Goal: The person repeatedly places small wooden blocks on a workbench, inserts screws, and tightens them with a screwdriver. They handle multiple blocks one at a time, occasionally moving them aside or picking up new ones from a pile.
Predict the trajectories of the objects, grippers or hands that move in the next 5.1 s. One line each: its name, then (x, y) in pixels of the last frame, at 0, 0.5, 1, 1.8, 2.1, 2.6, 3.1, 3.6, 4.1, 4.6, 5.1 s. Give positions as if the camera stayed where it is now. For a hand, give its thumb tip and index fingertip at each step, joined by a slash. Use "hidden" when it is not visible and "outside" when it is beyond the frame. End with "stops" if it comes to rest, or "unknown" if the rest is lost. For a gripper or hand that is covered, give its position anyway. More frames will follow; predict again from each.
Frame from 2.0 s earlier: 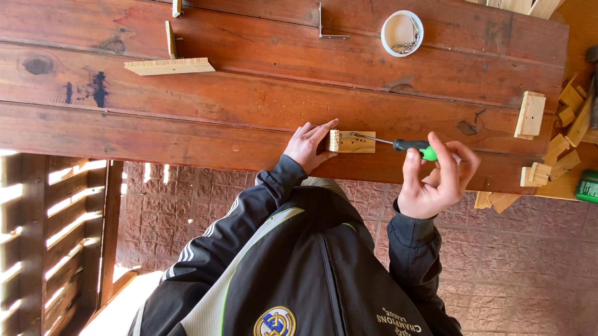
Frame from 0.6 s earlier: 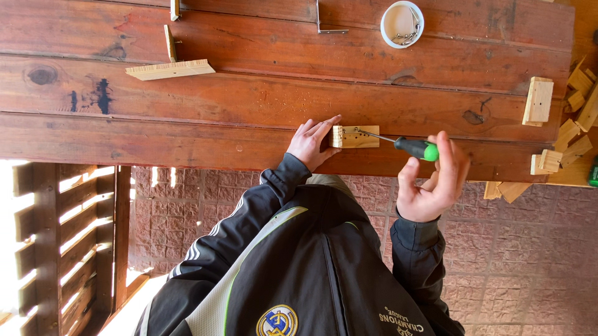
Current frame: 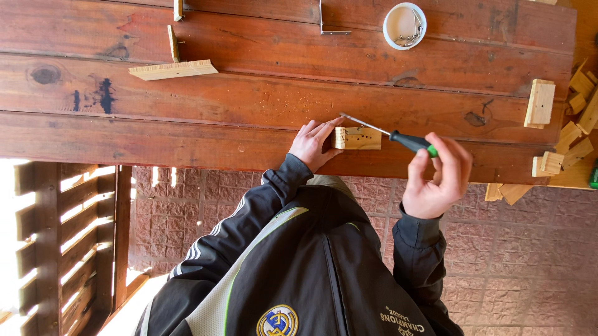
green and black screwdriver: (395, 136) (395, 126) (385, 126) (385, 126) (385, 126) (389, 126) (420, 141) (406, 141) (393, 141) (381, 142) (382, 151)
small metal screw: (360, 130) (360, 130) (362, 130) (407, 37) hidden hidden hidden hidden hidden hidden hidden
left hand: (340, 152)/(342, 117) (341, 152)/(344, 120) (345, 151)/(342, 114) (345, 151)/(344, 115) (345, 153)/(342, 114) (342, 155)/(341, 110) (343, 159)/(341, 132) (342, 162)/(346, 123) stops
right hand: (422, 151)/(434, 134) (419, 134)/(426, 125) (361, 131)/(363, 123) (413, 32)/(413, 31) (416, 51)/(412, 45) (407, 144)/(412, 128) (434, 144)/(448, 126) (419, 148)/(432, 126) (405, 148)/(406, 125) (368, 141)/(393, 119) (374, 157)/(374, 137)

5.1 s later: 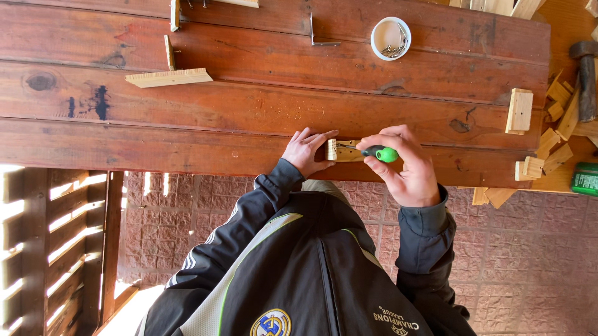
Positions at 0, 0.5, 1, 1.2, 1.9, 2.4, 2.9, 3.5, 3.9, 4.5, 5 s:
green and black screwdriver: (370, 151) (369, 148) (361, 139) (365, 136) (349, 142) (355, 142) (347, 135) (419, 142) (405, 139) (487, 68) (487, 68)
right hand: (364, 159)/(363, 140) (364, 153)/(382, 132) (360, 154)/(374, 129) (373, 148)/(382, 126) (362, 154)/(375, 127) (380, 155)/(385, 120) (371, 150)/(383, 124) (451, 152)/(463, 144) (421, 157)/(436, 151) (346, 151)/(351, 144) (344, 149)/(346, 146)

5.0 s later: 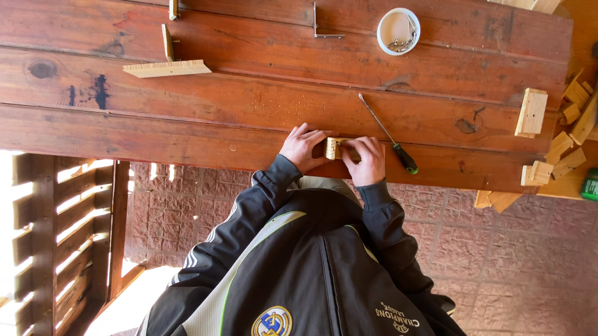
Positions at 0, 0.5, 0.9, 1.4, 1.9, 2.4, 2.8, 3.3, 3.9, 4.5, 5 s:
long wooden block with holes: (350, 150) (351, 151) (351, 152) (351, 151) (350, 150) (352, 158) (350, 161) (348, 163) (396, 156) (508, 138) (527, 110)
short wooden block with metal bracket: (331, 148) (326, 151) (326, 152) (323, 147) (324, 121) (322, 131) (321, 138) stops
small metal screw: (341, 143) (369, 116) (392, 48) hidden hidden hidden hidden hidden hidden hidden hidden
left hand: (331, 162)/(332, 136) (330, 163)/(332, 137) (334, 164)/(331, 137) (335, 164)/(332, 135) (322, 134)/(325, 113) (324, 140)/(316, 138) (314, 143)/(304, 134) (300, 147)/(307, 128) (382, 178)/(393, 163) (433, 169)/(442, 143) (421, 167)/(433, 144)
right hand: (341, 148)/(344, 146) (371, 118)/(372, 117) (395, 49)/(397, 48) (386, 79)/(382, 75) (348, 160)/(353, 132) (353, 171)/(357, 142) (357, 178)/(363, 153) (349, 182)/(363, 160) (392, 174)/(412, 156) (497, 152)/(521, 147) (513, 125)/(540, 118)

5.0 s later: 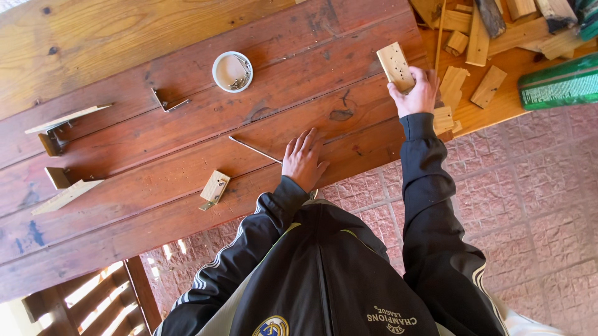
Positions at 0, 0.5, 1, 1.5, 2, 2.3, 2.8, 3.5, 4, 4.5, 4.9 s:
green and black screwdriver: (273, 159) (273, 159) (275, 159) (270, 167) (266, 184) (252, 189) (245, 193) (212, 213) (198, 215) (208, 220) (203, 217)
small metal screw: hidden hidden (209, 191) (209, 191) (209, 191) (211, 197) (209, 199) (199, 204) (197, 205) (203, 201) (203, 202)
left hand: (326, 165)/(323, 141) (292, 174)/(286, 161) (240, 207)/(234, 226) (225, 198)/(184, 177) (233, 200)/(208, 176) (229, 198)/(221, 193) (227, 199)/(219, 195) (230, 199)/(221, 193) (232, 198)/(219, 186) (231, 198)/(222, 192) (231, 198)/(222, 193)
right hand: (391, 86)/(410, 69) (332, 124)/(336, 112) (285, 174)/(286, 157) (286, 175)/(293, 161) (283, 180)/(294, 163) (264, 187)/(278, 172) (255, 192)/(271, 176) (216, 225)/(237, 196) (205, 225)/(214, 203) (212, 230)/(228, 214) (218, 227)/(221, 214)

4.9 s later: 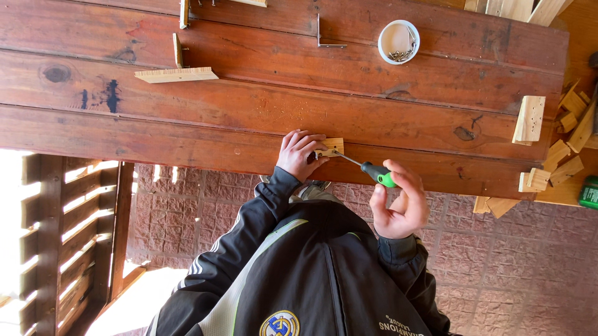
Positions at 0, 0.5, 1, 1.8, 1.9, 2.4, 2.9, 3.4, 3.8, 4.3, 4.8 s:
green and black screwdriver: (369, 169) (368, 174) (366, 173) (370, 175) (372, 176) (373, 172) (403, 149) (364, 145) (356, 143) (356, 143) (360, 147)
small metal screw: (335, 151) (335, 152) (335, 153) (334, 153) (334, 152) (334, 152) (335, 150) (335, 150) (336, 149) (394, 55) hidden
right hand: (377, 185)/(391, 175) (372, 191)/(389, 176) (376, 182)/(387, 168) (379, 179)/(386, 160) (390, 184)/(386, 158) (375, 179)/(392, 155) (418, 155)/(435, 154) (369, 157)/(376, 146) (336, 149)/(336, 146) (396, 59)/(400, 40) (374, 169)/(383, 145)

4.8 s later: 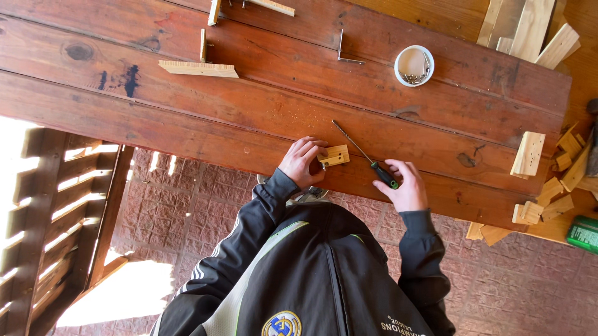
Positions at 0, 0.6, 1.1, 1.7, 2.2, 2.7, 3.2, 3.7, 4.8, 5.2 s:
green and black screwdriver: (369, 160) (384, 184) (368, 184) (328, 193) (341, 188) (350, 189) (359, 192) (382, 189) (368, 157) (368, 157)
small metal screw: (324, 164) (324, 164) (326, 165) (325, 165) (326, 166) (328, 165) (327, 165) (326, 164) (345, 160) (362, 136)
left hand: (325, 171)/(325, 155) (325, 168)/(325, 160) (325, 169)/(324, 162) (327, 168)/(324, 161) (326, 168)/(324, 161) (327, 169)/(326, 161) (327, 168)/(327, 161) (326, 167)/(327, 161) (347, 162)/(353, 158) (339, 159)/(345, 141)
right hand: (376, 184)/(388, 162) (399, 194)/(411, 183) (383, 193)/(392, 185) (334, 200)/(335, 194) (357, 200)/(347, 187) (346, 204)/(359, 180) (362, 198)/(360, 180) (386, 196)/(389, 190) (349, 168)/(354, 159) (364, 139)/(366, 134)

